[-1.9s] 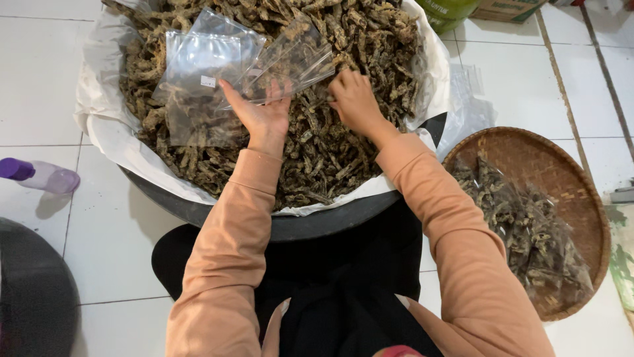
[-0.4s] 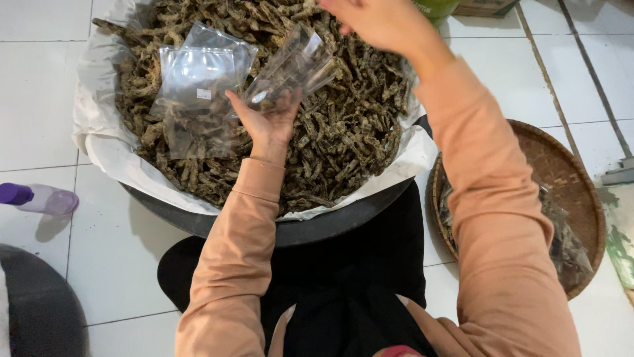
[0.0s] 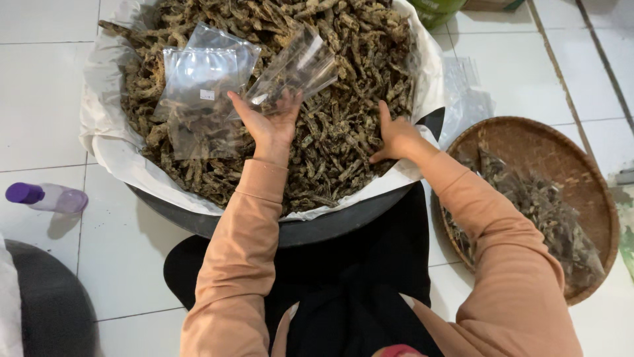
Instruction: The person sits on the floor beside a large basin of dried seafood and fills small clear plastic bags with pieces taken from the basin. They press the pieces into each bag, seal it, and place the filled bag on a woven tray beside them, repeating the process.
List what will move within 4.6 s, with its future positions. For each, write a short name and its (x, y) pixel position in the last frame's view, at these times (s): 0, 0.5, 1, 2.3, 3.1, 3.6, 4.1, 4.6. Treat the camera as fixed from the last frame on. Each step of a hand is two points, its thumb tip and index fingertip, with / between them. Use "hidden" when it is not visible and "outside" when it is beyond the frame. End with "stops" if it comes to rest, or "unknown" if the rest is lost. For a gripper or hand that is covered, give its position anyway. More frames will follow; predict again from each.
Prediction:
clear plastic bag with white label: (292, 69) (303, 74) (308, 73) (280, 78) (251, 77) (259, 77) (279, 78) (284, 65)
handful of dried seafood: hidden (414, 76) hidden (281, 86) hidden hidden hidden hidden
handful of dried seafood: hidden hidden hidden hidden hidden (325, 74) (298, 66) hidden
left hand: (229, 93)/(252, 94) (241, 92)/(269, 96) (244, 95)/(276, 88) (223, 75)/(223, 47) (195, 93)/(215, 72) (208, 82)/(222, 69) (236, 73)/(246, 70) (246, 70)/(259, 62)
right hand: (374, 162)/(387, 101) (406, 52)/(416, 42) unknown

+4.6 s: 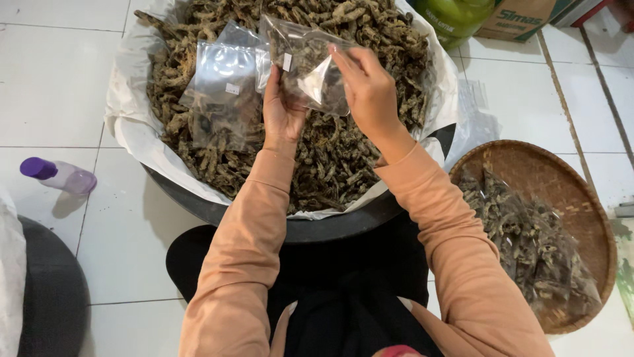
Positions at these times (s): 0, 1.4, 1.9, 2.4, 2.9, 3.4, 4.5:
clear plastic bag with white label: (309, 67) (264, 70) (293, 78) (255, 55) (275, 56) (281, 59) (302, 66)
handful of dried seafood: hidden (326, 80) (303, 80) hidden hidden hidden hidden
left hand: (271, 69)/(283, 63) (219, 82)/(229, 68) (254, 76)/(267, 64) (204, 84)/(217, 64) (218, 82)/(236, 63) (231, 85)/(248, 68) (264, 81)/(283, 70)
right hand: (340, 71)/(329, 46) (329, 83)/(335, 69) (316, 86)/(315, 64) (309, 117)/(303, 90) (303, 146)/(295, 145) (366, 59)/(373, 54) (334, 59)/(326, 47)

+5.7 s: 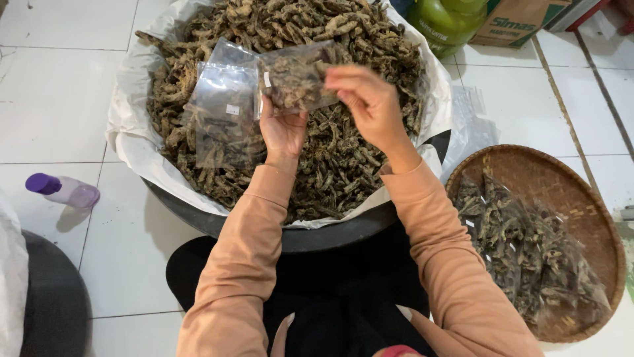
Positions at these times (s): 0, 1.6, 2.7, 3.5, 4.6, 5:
clear plastic bag with white label: (297, 79) (484, 204) stops
clear plastic bag with white label: (231, 61) (250, 62) (353, 64) (341, 86) (341, 138) (312, 127)
left hand: (262, 95)/(281, 83) (199, 66)/(198, 67) (349, 143)/(352, 122) (340, 130)/(306, 96) (285, 111)/(259, 105) (252, 126)/(268, 135)
right hand: (338, 89)/(332, 85) (523, 151)/(536, 146) (409, 68)/(400, 72) (366, 142)/(364, 101) (354, 181)/(331, 163) (360, 139)/(399, 121)

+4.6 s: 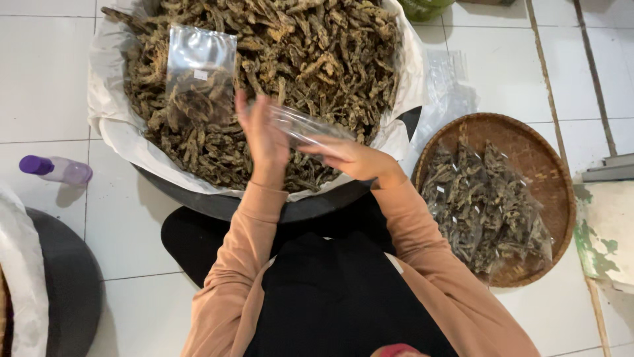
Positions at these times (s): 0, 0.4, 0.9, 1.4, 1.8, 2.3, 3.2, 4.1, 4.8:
clear plastic bag with white label: (307, 129) (285, 116) (284, 112) (277, 112) (280, 105) (274, 105) (278, 107) (279, 110) (272, 103)
handful of dried seafood: hidden hidden (366, 102) (331, 92) (283, 105) (274, 105) (275, 107) hidden hidden
handful of dried seafood: hidden hidden hidden hidden hidden hidden (372, 93) (295, 94) (318, 92)
left hand: (259, 97)/(235, 87) (229, 109)/(247, 114) (232, 118)/(252, 120) (229, 120)/(253, 118) (233, 125)/(260, 112) (230, 123)/(256, 110) (236, 125)/(260, 113) (235, 130)/(264, 109) (226, 130)/(258, 104)
right hand: (326, 161)/(304, 145) (339, 113)/(376, 94) (363, 111)/(369, 98) (362, 97)/(359, 70) (315, 98)/(303, 70) (330, 143)/(342, 110) (380, 98)/(382, 83) (302, 130)/(304, 104) (330, 110)/(329, 91)

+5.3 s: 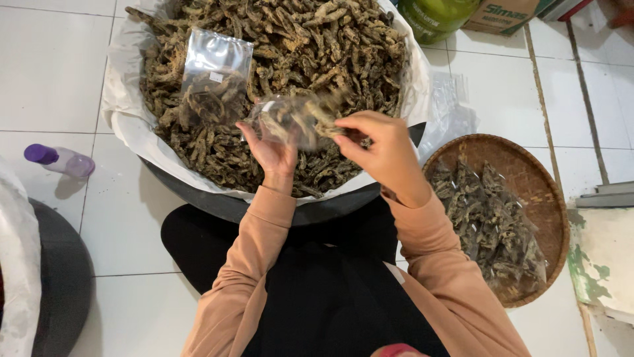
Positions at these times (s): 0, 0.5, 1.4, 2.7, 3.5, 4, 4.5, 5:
clear plastic bag with white label: (289, 121) (284, 115) (274, 105) (483, 120) (467, 188) stops
clear plastic bag with white label: (216, 78) (216, 78) (216, 78) (216, 78) (274, 89) (275, 108) (299, 114) (240, 116)
left hand: (236, 124)/(260, 98) (246, 107)/(260, 92) (237, 124)/(252, 109) (280, 77)/(255, 49) (274, 95)/(271, 93) (313, 138)/(289, 113) (312, 186)/(270, 132) (206, 100)/(218, 94)
right hand: (340, 140)/(338, 123) (306, 137)/(297, 118) (320, 170)/(312, 165) (455, 144)/(489, 123) (485, 165)/(491, 155) (339, 161)/(321, 128) (305, 169)/(308, 124) (348, 107)/(356, 83)

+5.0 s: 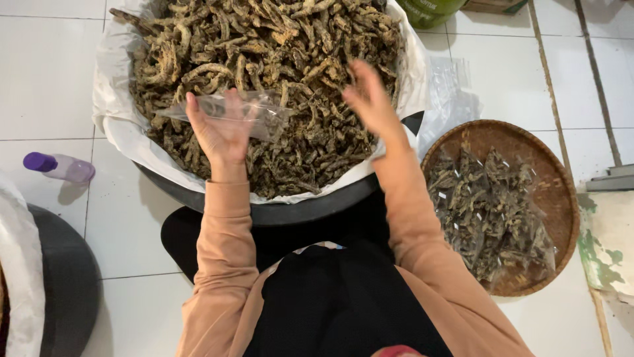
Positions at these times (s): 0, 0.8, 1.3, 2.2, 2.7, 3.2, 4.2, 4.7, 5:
clear plastic bag with white label: (230, 115) (279, 120) (287, 114) (286, 111) (260, 109) (265, 111) (282, 109) (283, 108) (269, 101)
handful of dried seafood: hidden hidden (350, 103) (333, 45) (271, 97) hidden hidden hidden hidden
left hand: (193, 101)/(207, 93) (232, 114)/(264, 107) (241, 117)/(275, 113) (243, 122)/(274, 112) (218, 123)/(249, 101) (212, 121)/(250, 100) (234, 115)/(271, 99) (238, 118)/(271, 99) (241, 102)/(263, 87)
right hand: (340, 100)/(348, 74) (349, 111)/(356, 88) (355, 119)/(347, 98) (308, 48)/(321, 35) (307, 115)/(291, 96) (303, 176)/(278, 174) (325, 87)/(320, 81) (287, 79)/(295, 69) (307, 116)/(290, 101)

